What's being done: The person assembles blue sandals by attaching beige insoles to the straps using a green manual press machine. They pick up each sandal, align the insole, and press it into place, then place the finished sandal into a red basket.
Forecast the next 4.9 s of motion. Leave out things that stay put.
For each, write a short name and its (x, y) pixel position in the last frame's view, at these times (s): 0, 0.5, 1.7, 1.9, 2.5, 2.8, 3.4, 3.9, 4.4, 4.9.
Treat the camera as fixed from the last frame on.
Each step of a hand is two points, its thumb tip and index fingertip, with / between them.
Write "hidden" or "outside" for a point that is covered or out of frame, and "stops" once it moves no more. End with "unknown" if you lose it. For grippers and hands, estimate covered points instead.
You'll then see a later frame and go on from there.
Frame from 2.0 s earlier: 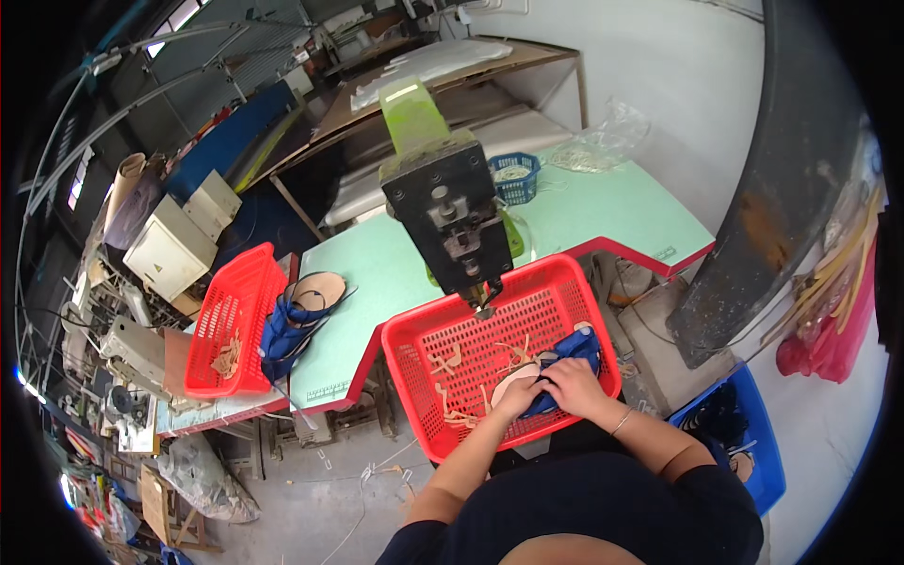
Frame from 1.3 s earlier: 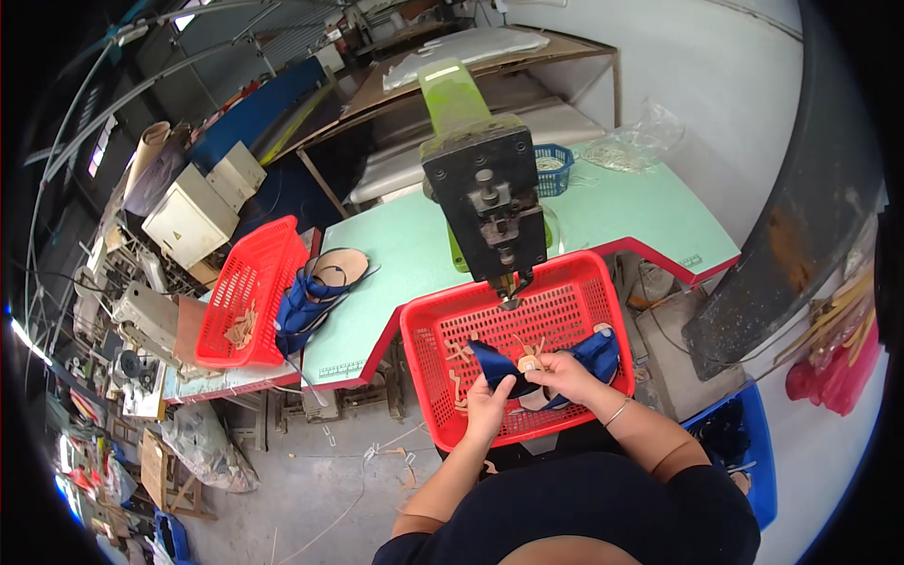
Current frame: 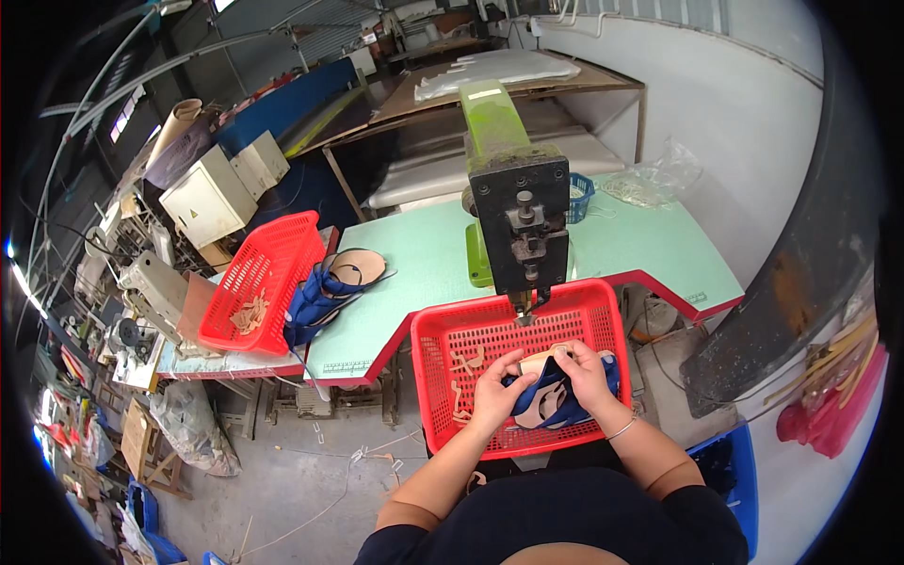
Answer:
blue sandal upper with beige lining: (538, 376) (550, 346) (513, 339) (501, 332) (491, 326) (500, 345) (509, 348) (517, 357) (520, 351) (524, 353)
left hand: (532, 374)/(525, 357) (537, 345)/(531, 348) (490, 323)/(488, 332) (492, 304)/(487, 313) (487, 292)/(486, 299) (488, 322)/(484, 335) (484, 333)/(485, 343) (489, 348)/(497, 355) (479, 339)/(486, 343) (480, 346)/(483, 349)
right hand: (558, 355)/(552, 351) (574, 323)/(565, 319) (539, 314)/(533, 302) (539, 315)/(536, 310) (532, 322)/(534, 326) (530, 344)/(522, 340) (534, 338)/(527, 340) (536, 340)/(536, 341) (542, 327)/(532, 324) (546, 328)/(533, 325)

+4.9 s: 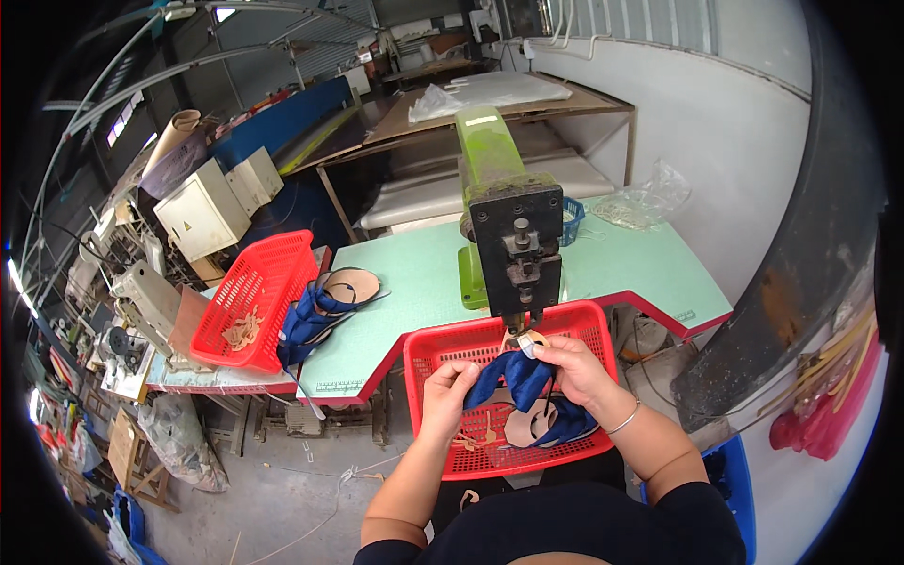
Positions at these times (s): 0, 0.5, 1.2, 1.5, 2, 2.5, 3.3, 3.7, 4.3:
blue sandal upper with beige lining: (516, 373) (513, 375) (543, 359) (535, 357) (514, 362) (528, 363) (523, 385) (526, 381) (519, 387)
left hand: (472, 366)/(475, 369) (474, 369)/(476, 364) (521, 346)/(524, 352) (514, 347)/(515, 352) (503, 343)/(500, 346) (512, 348)/(512, 349) (504, 379)/(503, 375) (515, 372)/(518, 373) (506, 384)/(505, 387)
right hand: (537, 348)/(524, 345) (528, 351)/(519, 352) (535, 342)/(527, 331) (528, 340)/(515, 317) (533, 354)/(536, 346) (538, 347)/(537, 336) (531, 372)/(534, 356) (536, 403)/(531, 381) (539, 384)/(542, 371)

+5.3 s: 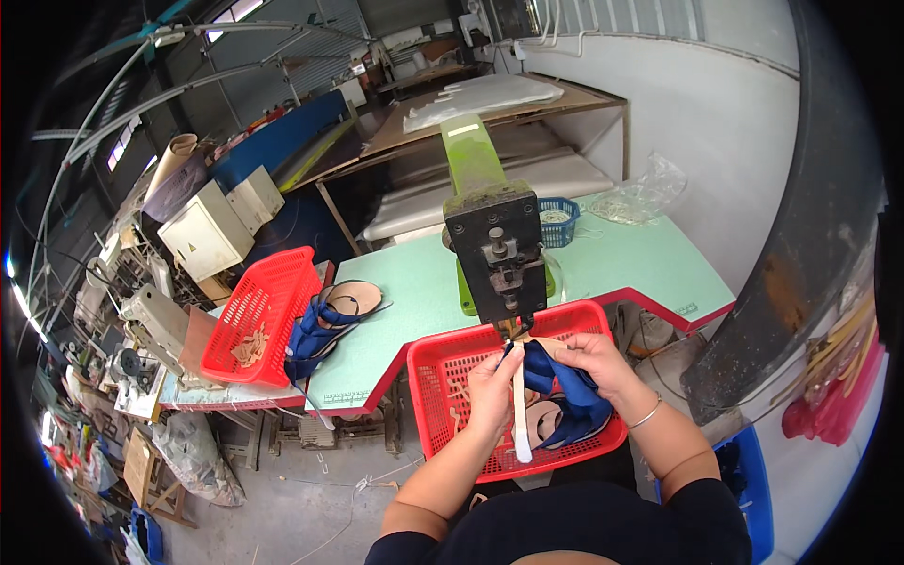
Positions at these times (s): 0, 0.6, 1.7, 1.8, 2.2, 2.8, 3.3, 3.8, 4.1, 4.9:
blue sandal upper with beige lining: (545, 367) (539, 359) (531, 358) (532, 359) (535, 361) (518, 366) (495, 392) (496, 392) (532, 359) (486, 365)
left hand: (516, 349)/(524, 354) (501, 353)/(507, 355) (492, 354)/(489, 340) (490, 355)/(487, 342) (492, 364)/(488, 346) (481, 375)/(468, 349) (469, 412)/(467, 405) (480, 412)/(473, 407) (512, 375)/(500, 368) (480, 391)/(469, 390)
right hand: (558, 352)/(554, 353) (545, 345)/(543, 341) (533, 347)/(539, 340) (531, 348)/(538, 341) (535, 348)/(539, 341) (517, 352)/(526, 345) (524, 408)/(521, 407) (523, 406)/(520, 399) (545, 359)/(545, 347) (522, 377)/(523, 368)

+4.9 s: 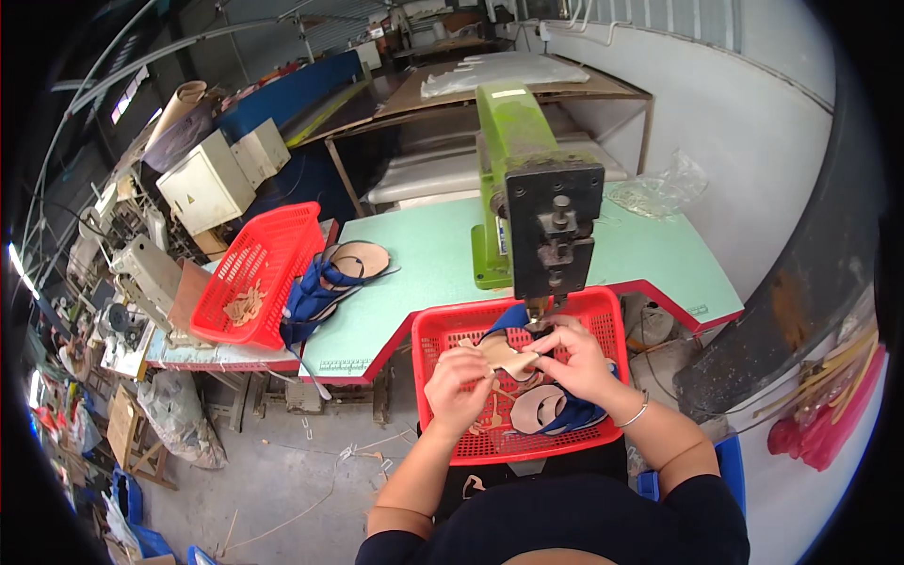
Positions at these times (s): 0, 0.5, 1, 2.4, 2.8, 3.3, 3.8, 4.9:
blue sandal upper with beige lining: (508, 345) (484, 366) (488, 418) (358, 325) stops
blue sandal upper with beige lining: (552, 410) (552, 410) (552, 410) (529, 376) (525, 382) (548, 390) (581, 354) (544, 353)
left hand: (494, 371)/(484, 370) (472, 390)/(463, 386) (452, 393)/(459, 373) (510, 404)/(497, 385) (513, 401)/(518, 393) (529, 386)/(527, 377) (539, 337)/(536, 347) (497, 318)/(492, 328)
right hand: (537, 360)/(540, 351) (508, 401)/(509, 365) (503, 375)/(490, 385) (528, 403)/(527, 394) (540, 380)/(537, 377) (552, 365)/(545, 365) (577, 319)/(576, 326) (546, 321)/(542, 313)

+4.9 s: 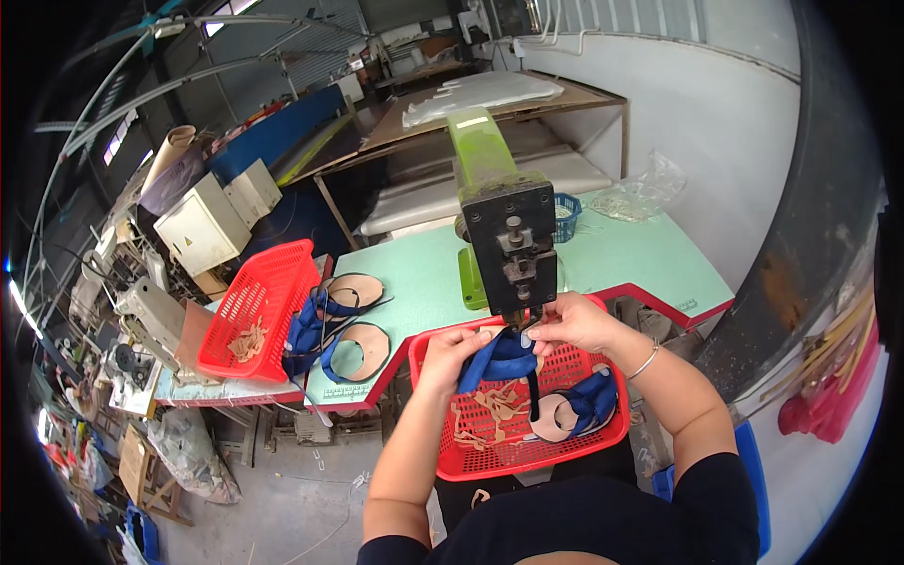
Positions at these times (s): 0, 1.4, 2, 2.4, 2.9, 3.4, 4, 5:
blue sandal upper with beige lining: (503, 357) (514, 373) (512, 376) (517, 377) (535, 369) (532, 368) (513, 371) (535, 372)
left hand: (484, 334)/(481, 345) (488, 362)/(493, 371) (485, 366)/(491, 377) (483, 366)/(494, 367) (524, 352)/(524, 352) (527, 362)/(523, 357) (520, 419)/(520, 419) (524, 357)/(522, 357)
right hand: (530, 332)/(526, 326) (537, 355)/(525, 353) (532, 354)/(523, 356) (532, 348)/(527, 357) (549, 357)/(539, 352) (550, 367)/(542, 358) (550, 410)/(550, 408) (556, 372)/(549, 367)

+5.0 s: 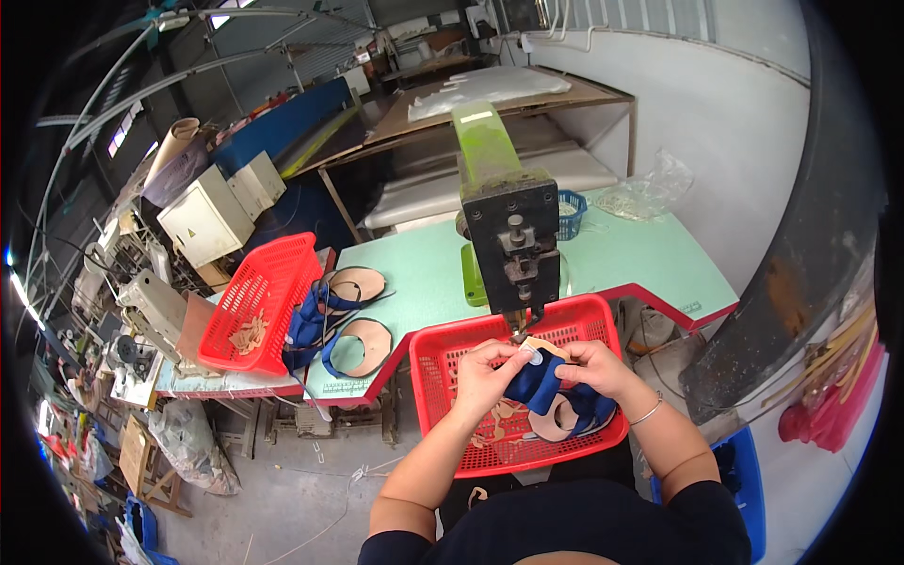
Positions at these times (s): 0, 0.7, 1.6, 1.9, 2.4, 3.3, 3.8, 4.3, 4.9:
blue sandal upper with beige lining: (537, 373) (542, 362) (524, 356) (517, 357) (535, 357) (537, 356) (542, 355) (528, 364) (527, 373)
left hand: (526, 356)/(524, 356) (524, 347)/(523, 350) (513, 342)/(511, 342) (510, 341)/(507, 341) (513, 350)/(513, 350) (514, 346)/(519, 348) (514, 346)/(515, 349) (491, 350)/(491, 353) (521, 365)/(520, 361)
right hand: (558, 373)/(552, 368) (562, 351)/(558, 345) (549, 343)/(547, 331) (544, 347)/(543, 336) (544, 330)/(541, 316) (555, 333)/(551, 326) (556, 335)/(553, 327) (533, 347)/(536, 334) (535, 363)/(546, 352)

